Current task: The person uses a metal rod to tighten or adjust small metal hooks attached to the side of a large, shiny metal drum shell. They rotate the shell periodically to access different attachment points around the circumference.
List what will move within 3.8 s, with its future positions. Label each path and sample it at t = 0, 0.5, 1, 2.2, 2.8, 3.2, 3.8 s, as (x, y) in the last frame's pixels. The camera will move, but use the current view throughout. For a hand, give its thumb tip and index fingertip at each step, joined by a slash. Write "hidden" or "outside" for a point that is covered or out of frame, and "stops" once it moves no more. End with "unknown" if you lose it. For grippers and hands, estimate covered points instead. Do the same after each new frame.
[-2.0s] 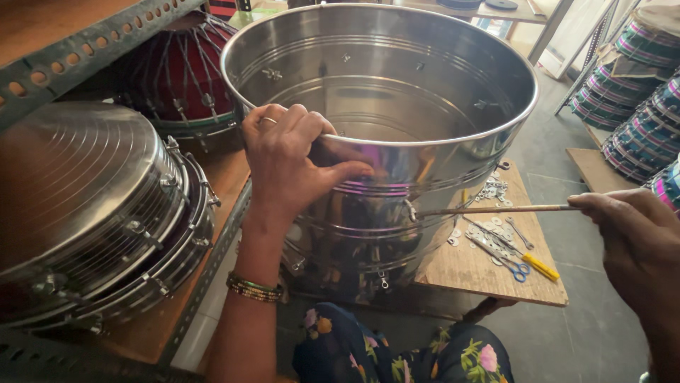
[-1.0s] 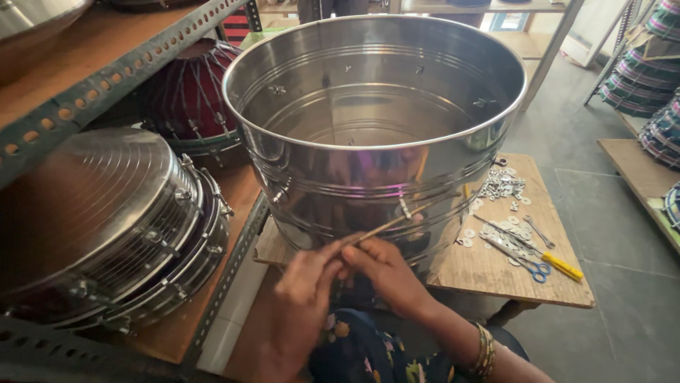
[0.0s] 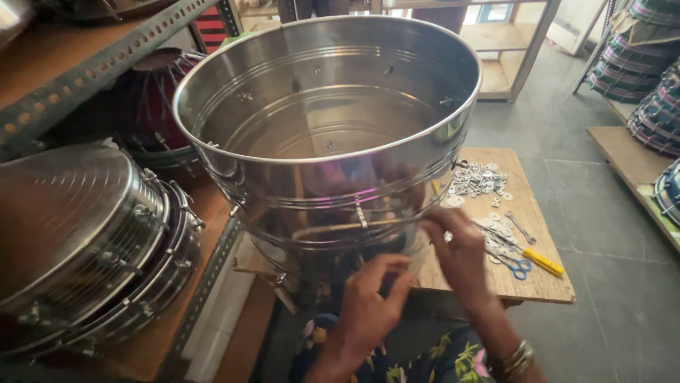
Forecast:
long thin metal rod: (356, 226) (354, 232) (340, 222) (354, 214) (366, 214) (367, 226) (363, 227)
left hand: (407, 273)/(400, 254) (334, 270)/(339, 263) (297, 221)/(271, 206) (413, 270)/(411, 264) (404, 273)/(404, 264) (370, 284)/(367, 281) (391, 302)/(383, 298)
right hand: (421, 223)/(424, 215) (347, 283)/(342, 267) (401, 216)/(394, 200) (380, 345)/(358, 326) (366, 227)/(327, 214) (381, 225)/(359, 219) (382, 216)/(364, 216)

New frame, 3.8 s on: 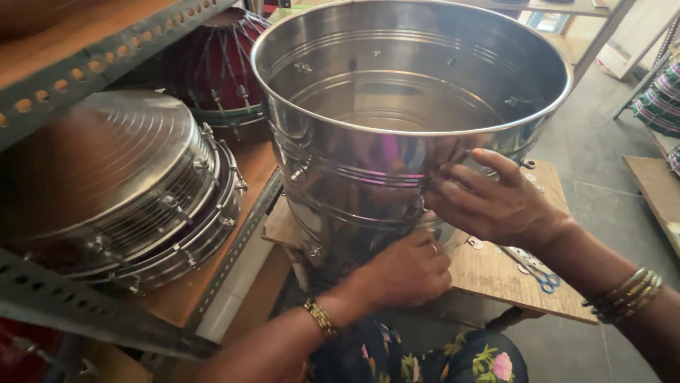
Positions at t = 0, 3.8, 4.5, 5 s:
long thin metal rod: (423, 207) hidden (592, 254) (619, 263)
left hand: (437, 285)/(429, 280) (306, 133)/(283, 76) (415, 159)/(353, 125) (407, 108)/(381, 92)

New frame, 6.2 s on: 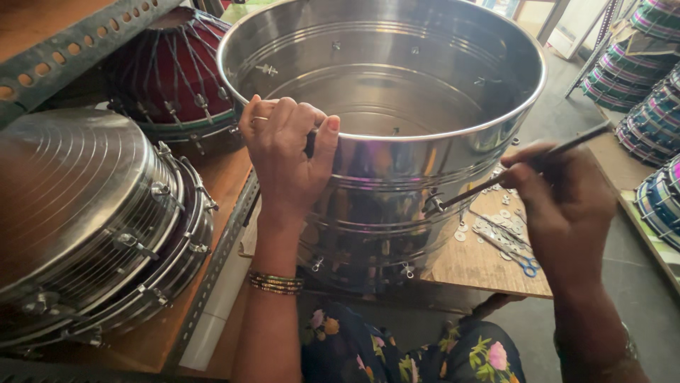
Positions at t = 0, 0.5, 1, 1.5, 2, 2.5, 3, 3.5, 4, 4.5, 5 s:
large shiny steel drum shell: (378, 140) (384, 139) (385, 146) (388, 145) (398, 147) stops
long thin metal rod: (521, 167) (476, 198) (431, 212) (418, 212) (425, 180) (424, 163) (446, 161) (428, 208) (417, 203) (408, 198) (415, 178)
left hand: (335, 117)/(322, 127) (332, 117)/(321, 127) (334, 116)/(325, 126) (366, 150)/(339, 126) (395, 206)/(399, 189) (446, 242)/(428, 216) (443, 246)/(430, 228) (393, 215)/(385, 195) (501, 194)/(525, 169) (482, 240)/(479, 239) (451, 252)/(455, 236)
right hand: (518, 174)/(537, 147) (520, 187)/(535, 174) (446, 247)/(438, 244) (379, 223)/(359, 225) (441, 172)/(418, 180) (456, 167)/(425, 175) (426, 218)/(418, 200) (479, 217)/(478, 200) (401, 271)/(402, 252) (455, 375)/(440, 363) (442, 227)/(414, 209)

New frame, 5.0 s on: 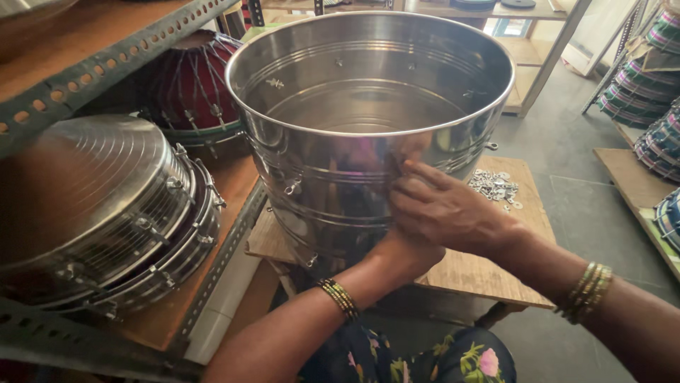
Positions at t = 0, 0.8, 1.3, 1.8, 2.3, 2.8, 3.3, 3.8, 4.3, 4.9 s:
long thin metal rod: (397, 176) (434, 203) (492, 246) (459, 274) (459, 272) (468, 269) (467, 268) (462, 260) (451, 252) hidden
left hand: (434, 247)/(439, 232) (387, 280)/(369, 273) (280, 194)/(291, 204) (296, 188)/(304, 200) (296, 183)/(296, 194) (299, 241)/(299, 253) (307, 255)/(312, 265) (307, 263)/(302, 267) (321, 287)/(342, 289) (318, 284)/(346, 286)
right hand: (416, 218)/(391, 200) (470, 209)/(467, 202) (490, 275)/(492, 272) (461, 301)/(466, 296) (459, 300)/(462, 294) (465, 298)/(466, 293) (464, 296)/(465, 291) (469, 281)/(471, 270) (493, 170)/(499, 152) (384, 128)/(406, 143)

